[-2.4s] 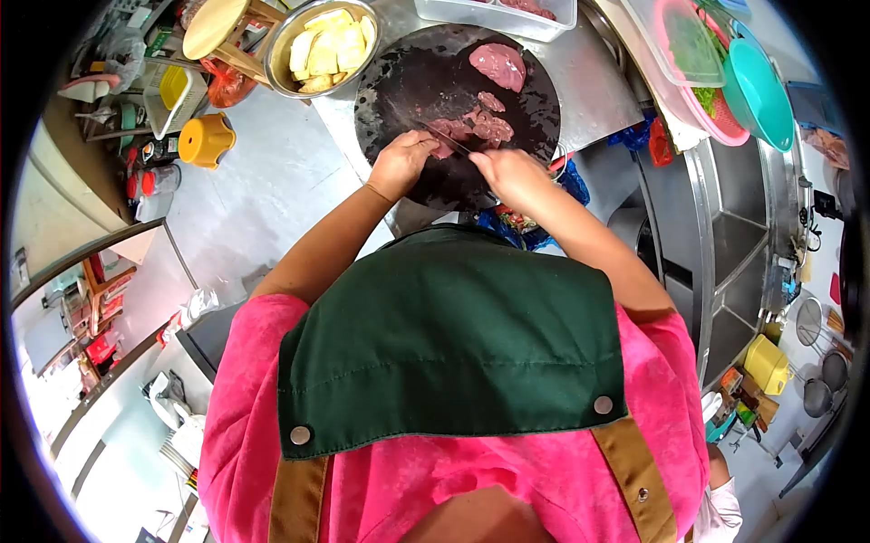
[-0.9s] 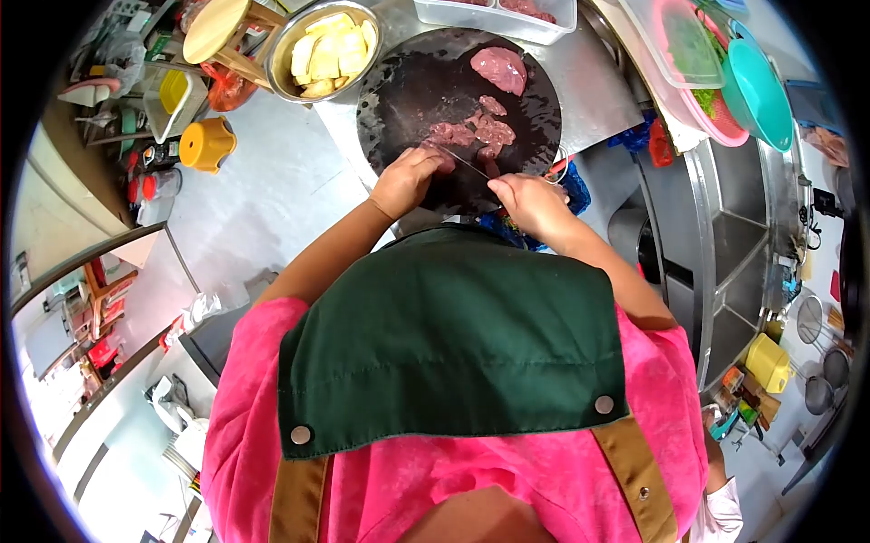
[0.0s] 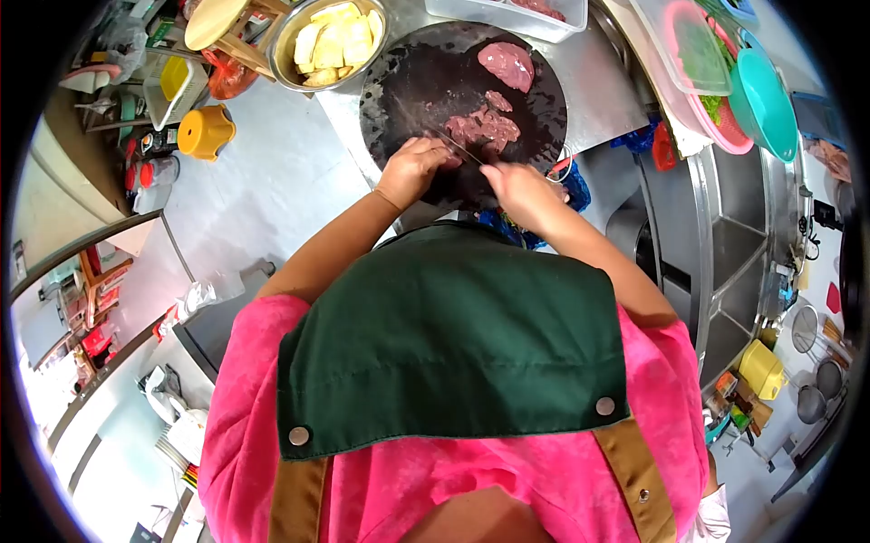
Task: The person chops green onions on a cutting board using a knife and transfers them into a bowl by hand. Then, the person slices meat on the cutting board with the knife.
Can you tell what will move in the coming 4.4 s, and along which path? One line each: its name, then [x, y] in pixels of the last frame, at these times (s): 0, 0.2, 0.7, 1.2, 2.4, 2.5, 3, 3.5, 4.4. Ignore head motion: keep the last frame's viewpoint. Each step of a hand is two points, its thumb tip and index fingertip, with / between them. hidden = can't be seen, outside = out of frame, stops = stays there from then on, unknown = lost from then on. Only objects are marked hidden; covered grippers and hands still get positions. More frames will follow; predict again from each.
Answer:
cleaver with black handle: [462, 149] [427, 115] [418, 121] [445, 142] [478, 154] [474, 151] [476, 155] [448, 136] [527, 112]
left hand: [437, 161]/[449, 157] [437, 162]/[449, 158] [437, 163]/[445, 158] [439, 164]/[445, 162] [447, 167]/[452, 166] [447, 167]/[451, 166] [440, 166]/[446, 163] [441, 166]/[446, 164] [466, 135]/[465, 123]
right hand: [482, 167]/[493, 179] [454, 126]/[461, 142] [449, 135]/[458, 150] [469, 154]/[477, 173] [503, 150]/[510, 184] [497, 144]/[503, 179] [500, 151]/[505, 187] [475, 140]/[477, 172] [536, 145]/[536, 144]

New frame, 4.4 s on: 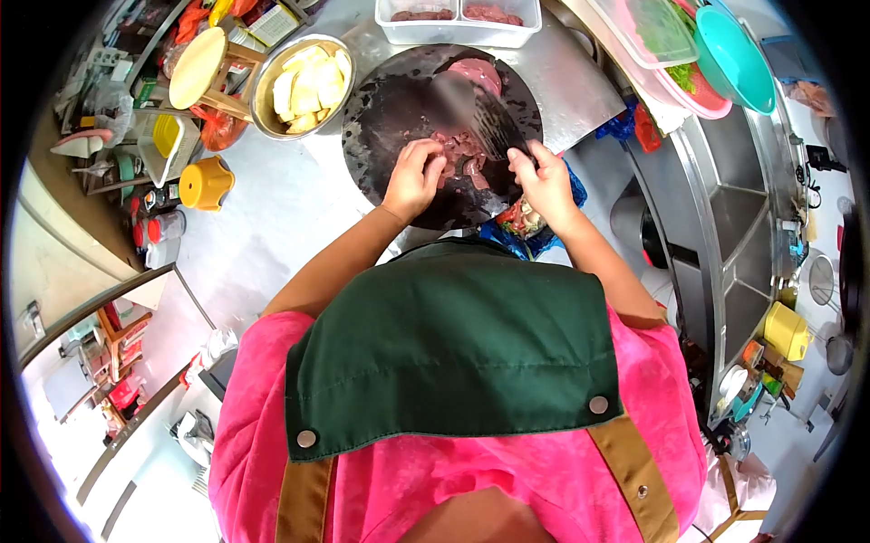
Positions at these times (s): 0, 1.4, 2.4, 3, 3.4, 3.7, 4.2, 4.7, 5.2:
cleaver with black handle: [495, 125] [445, 145] [622, 117] [580, 139] [571, 151] [605, 178] [626, 182] [600, 167] [543, 157]
pile of raw meat slices: [462, 153] [434, 153] hidden hidden hidden hidden hidden hidden hidden
large pink chunk of raw meat: [477, 73] [477, 73] [477, 73] [487, 85] [458, 137] stops
left hand: [443, 157]/[440, 146] [457, 155]/[435, 129] [494, 61]/[497, 48] [495, 97]/[485, 86] [469, 37]/[465, 36] [482, 1]/[488, 1] [494, 0]/[494, 2] [398, 105]/[391, 87] [452, 130]/[441, 121]
right hand: [508, 155]/[509, 154] [453, 201]/[455, 190] [603, 161]/[607, 153] [569, 191]/[574, 180] [564, 203]/[567, 186] [591, 219]/[595, 207] [610, 217]/[614, 213] [588, 211]/[591, 201] [550, 210]/[556, 184]

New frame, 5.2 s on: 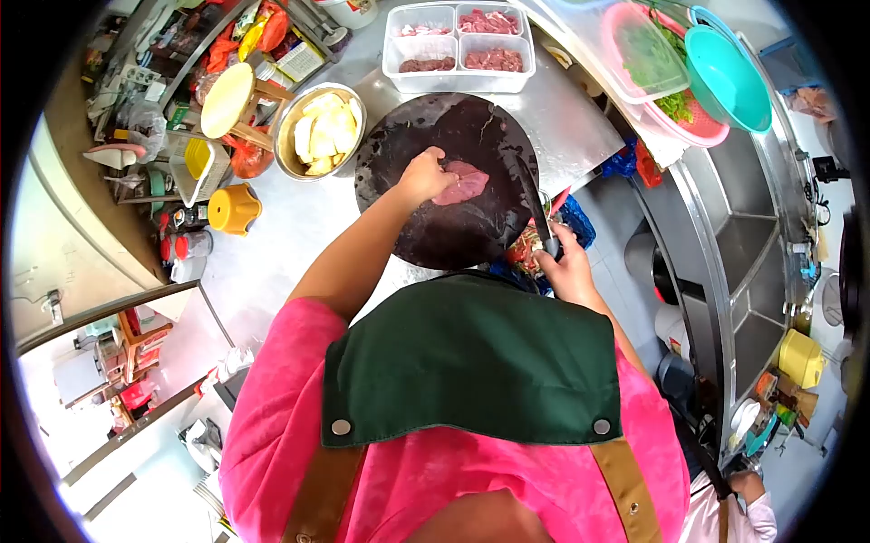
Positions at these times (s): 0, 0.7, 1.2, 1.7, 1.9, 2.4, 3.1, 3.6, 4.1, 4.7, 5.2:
cleaver with black handle: [533, 201] [486, 214] [479, 215] [438, 159] [461, 169] [447, 143] [475, 139] [447, 189] [479, 218] [483, 182] [464, 192]
large pink chunk of raw meat: [459, 182] [458, 205] [457, 196] [461, 205] [462, 201] [462, 201] [456, 204] [457, 206] [452, 206] stops
left hand: [453, 175]/[444, 166] [448, 211]/[458, 199] [456, 221]/[467, 197] [455, 219]/[466, 205] [455, 216]/[467, 202] [452, 220]/[467, 206] [445, 223]/[460, 209] [452, 223]/[464, 210] [446, 221]/[461, 206] stops
right hand: [539, 251]/[546, 225] [514, 250]/[511, 239] [493, 255]/[502, 233] [463, 182]/[467, 183] [485, 197]/[489, 194] [468, 164]/[471, 169] [492, 153]/[496, 177] [471, 212]/[479, 209] [502, 236]/[508, 229] [507, 201]/[512, 208] [492, 214]/[497, 216]

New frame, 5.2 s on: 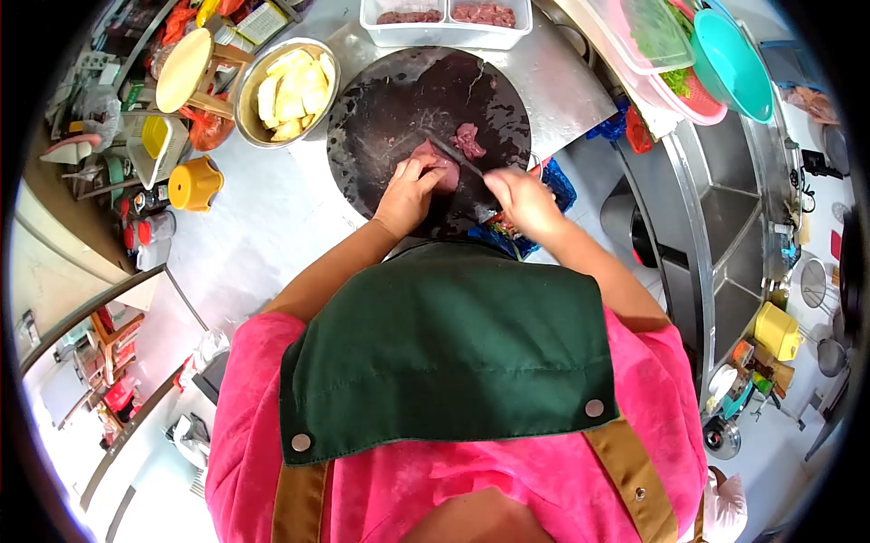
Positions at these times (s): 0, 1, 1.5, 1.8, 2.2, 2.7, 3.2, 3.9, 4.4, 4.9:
cleaver with black handle: [455, 155] [434, 123] [416, 129] [469, 150] [479, 171] [449, 163] [427, 156] [456, 172] [500, 97] [432, 146]
right hand: [488, 180]/[491, 181] [466, 152]/[469, 156] [449, 145]/[455, 151] [504, 177]/[503, 179] [506, 194]/[508, 188] [477, 186]/[481, 185] [458, 178]/[466, 182] [479, 190]/[484, 192] [528, 125]/[522, 147] [463, 166]/[472, 173]

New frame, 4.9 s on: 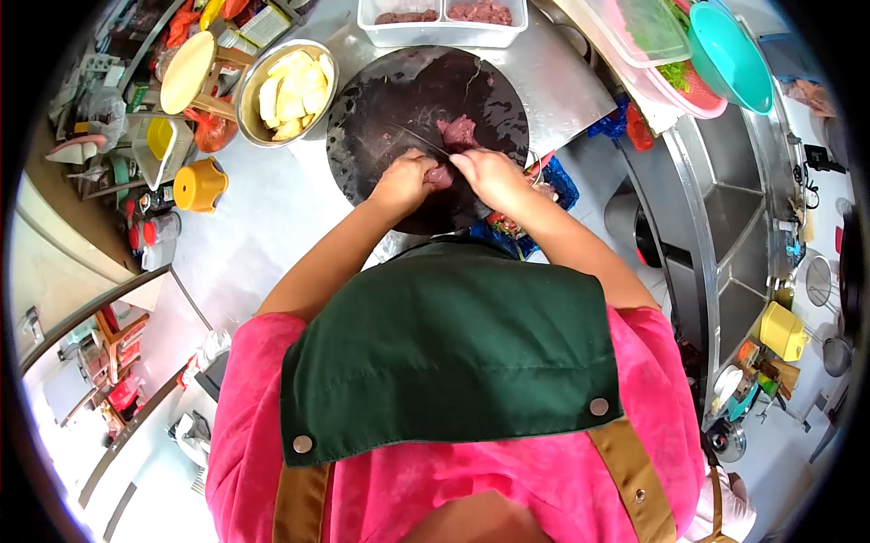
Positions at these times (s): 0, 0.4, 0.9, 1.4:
cleaver with black handle: [428, 143] [472, 134] [462, 188] [419, 156]
left hand: [432, 184]/[432, 167] [434, 192]/[426, 184] [415, 193]/[429, 177] [426, 193]/[439, 180]
right hand: [459, 162]/[469, 169] [506, 155]/[503, 167] [494, 214]/[499, 205] [452, 183]/[462, 184]

